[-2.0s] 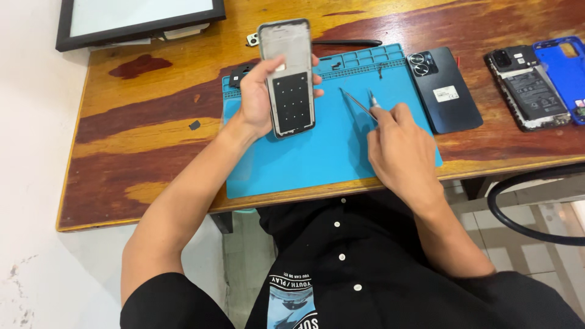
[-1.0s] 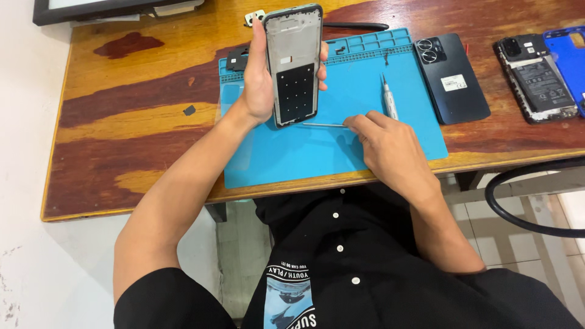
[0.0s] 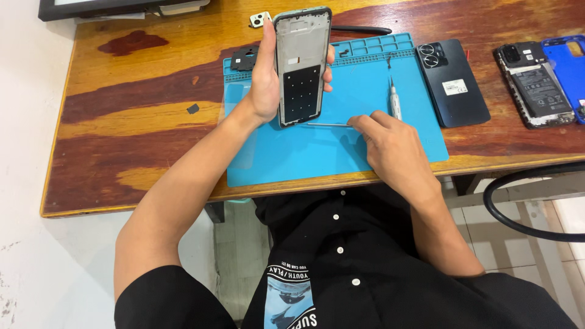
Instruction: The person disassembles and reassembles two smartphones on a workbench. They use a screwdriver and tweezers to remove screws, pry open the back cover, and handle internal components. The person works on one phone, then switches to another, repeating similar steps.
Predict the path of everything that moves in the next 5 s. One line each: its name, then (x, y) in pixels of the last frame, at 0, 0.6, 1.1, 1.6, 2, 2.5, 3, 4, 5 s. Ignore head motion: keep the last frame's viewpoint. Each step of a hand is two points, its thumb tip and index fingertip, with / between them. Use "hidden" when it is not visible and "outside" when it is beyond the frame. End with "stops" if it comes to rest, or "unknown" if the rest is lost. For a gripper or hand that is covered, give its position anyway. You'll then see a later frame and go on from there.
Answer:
opened phone chassis with silver frame: (302, 68) (299, 66) (296, 66) (292, 65) (270, 53) (271, 52) (281, 59) (327, 93) (314, 87)
thin metal pry tool: (341, 126) (330, 117) (331, 117) (320, 126) (315, 133) (304, 126) (306, 120) (286, 100) (351, 68)
left hand: (262, 23)/(332, 41) (257, 20)/(327, 38) (254, 19)/(324, 38) (248, 17)/(316, 36) (209, 9)/(286, 10) (192, 22)/(287, 15) (203, 30)/(301, 26) (289, 50)/(354, 77) (265, 34)/(341, 52)
right hand: (367, 134)/(350, 121) (364, 124)/(343, 114) (367, 122)/(345, 112) (354, 137)/(334, 125) (333, 147)/(326, 132) (319, 140)/(307, 134) (322, 136)/(309, 131) (313, 117)/(301, 118) (364, 84)/(360, 68)

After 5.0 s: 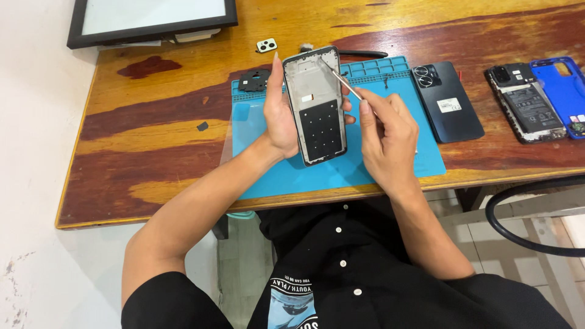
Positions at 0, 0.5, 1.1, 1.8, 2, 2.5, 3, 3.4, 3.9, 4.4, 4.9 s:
opened phone chassis with silver frame: (315, 106) (317, 107) (318, 107) (323, 115) (324, 116) (318, 108) (318, 101) (310, 101) (310, 98) (305, 98) (300, 92)
thin metal pry tool: (350, 88) (352, 87) (352, 87) (344, 95) (345, 95) (367, 94) (362, 84) (349, 96) (347, 94) (343, 106) (339, 111)
left hand: (271, 59)/(340, 74) (273, 61)/(341, 73) (273, 61)/(340, 73) (285, 65)/(351, 90) (290, 63)/(352, 92) (277, 60)/(345, 77) (285, 68)/(337, 68) (274, 64)/(328, 73) (269, 60)/(322, 68) (263, 56)/(313, 64) (258, 53)/(307, 64)
right hand: (362, 103)/(358, 88) (362, 103)/(359, 87) (363, 103)/(360, 88) (357, 108)/(352, 92) (356, 108)/(352, 92) (370, 101)/(369, 88) (368, 102)/(366, 97) (354, 112)/(354, 105) (351, 124)/(348, 86) (349, 133)/(339, 94) (347, 135)/(334, 99)

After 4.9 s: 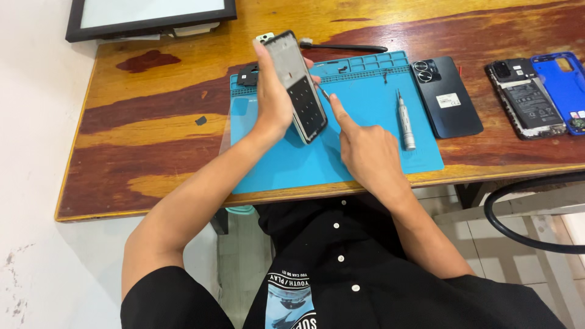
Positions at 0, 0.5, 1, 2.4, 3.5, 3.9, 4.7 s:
opened phone chassis with silver frame: (297, 88) (286, 79) (286, 79) (286, 79) (275, 80) stops
thin metal pry tool: (335, 107) (330, 110) (331, 115) (330, 117) (333, 124) (333, 131) (334, 129)
left hand: (254, 49)/(304, 60) (247, 42)/(297, 54) (244, 43)/(296, 58) (247, 41)/(297, 61) (230, 37)/(278, 48) (230, 37)/(280, 50) (232, 37)/(282, 53)
right hand: (344, 131)/(331, 95) (340, 134)/(325, 100) (343, 135)/(328, 106) (340, 137)/(326, 109) (341, 140)/(328, 114) (343, 147)/(329, 121) (342, 145)/(329, 119)

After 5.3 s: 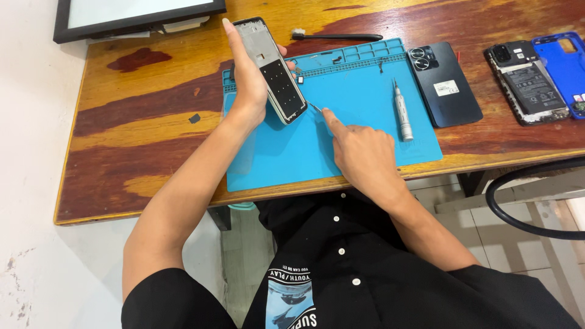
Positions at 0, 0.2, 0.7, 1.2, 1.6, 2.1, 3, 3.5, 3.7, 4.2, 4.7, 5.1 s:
opened phone chassis with silver frame: (271, 70) (272, 70) (271, 71) (273, 70) (277, 68) (279, 64) (278, 63) (277, 64) (276, 66) (277, 64) (274, 65) (286, 59)
thin metal pry tool: (332, 121) (332, 120) (330, 118) (326, 113) (326, 105) (325, 96) (325, 97) (324, 102) (325, 106) (330, 104) (321, 102) (324, 90)
left hand: (224, 28)/(278, 48) (226, 29)/(280, 48) (224, 28)/(279, 48) (226, 26)/(282, 52) (230, 24)/(286, 46) (234, 19)/(287, 41) (230, 21)/(283, 36) (228, 20)/(283, 42) (228, 20)/(284, 44) (229, 20)/(285, 43) (223, 22)/(284, 44) (239, 17)/(293, 38)
right hand: (339, 136)/(326, 110) (340, 137)/(327, 111) (339, 137)/(326, 109) (337, 134)/(323, 104) (336, 123)/(319, 92) (336, 115)/(319, 84) (337, 119)/(319, 85) (334, 124)/(317, 88) (334, 126)/(319, 92) (337, 121)/(322, 92) (331, 125)/(315, 86) (333, 112)/(317, 77)

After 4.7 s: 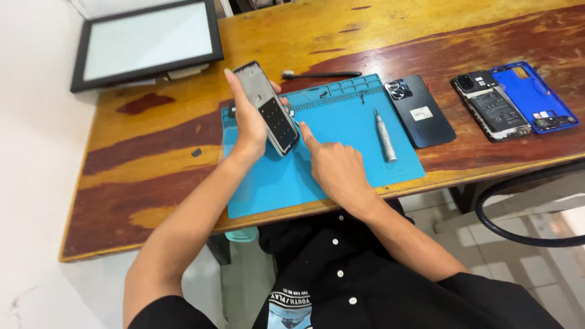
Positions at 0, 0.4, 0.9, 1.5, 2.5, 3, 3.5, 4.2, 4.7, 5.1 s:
opened phone chassis with silver frame: (268, 108) (278, 103) (276, 104) (281, 107) (278, 104) (316, 124) (317, 141) (276, 101) (275, 94) (298, 138)
thin metal pry tool: (311, 136) (312, 126) (316, 130) (322, 135) (317, 133) (341, 134) stops
left hand: (224, 76)/(275, 90) (236, 72)/(282, 85) (233, 76)/(278, 84) (247, 81)/(286, 86) (242, 79)/(286, 87) (325, 145)/(312, 123) (343, 178)/(332, 137) (236, 72)/(292, 78) (237, 66)/(287, 68) (328, 172)/(319, 128)
right hand: (321, 155)/(304, 123) (321, 144)/(305, 115) (325, 147)/(307, 117) (335, 155)/(313, 126) (320, 149)/(307, 120) (334, 162)/(334, 135) (369, 138)/(377, 113) (355, 153)/(355, 132) (332, 64)/(337, 45) (329, 51)/(336, 53)

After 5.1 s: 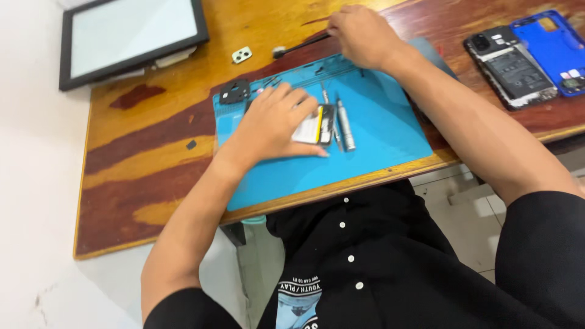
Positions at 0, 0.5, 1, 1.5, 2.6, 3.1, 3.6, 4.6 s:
silver precision screwdriver: (345, 122) (345, 122) (345, 122) (345, 122) (345, 122) (345, 122) (344, 109) (341, 78)
black cleaning brush: (313, 40) (331, 81) (330, 83) (305, 99) hidden (335, 75) stops
left hand: (324, 158)/(312, 112) (294, 101)/(275, 105) (289, 102)/(278, 101) (288, 99)/(282, 100) (292, 99)/(282, 99) (287, 91)/(284, 97) (295, 107)/(285, 97) (298, 107)/(287, 96)
right hand: (319, 24)/(327, 25) (334, 48)/(356, 49) (322, 53)/(350, 50) (308, 73)/(333, 77) unknown

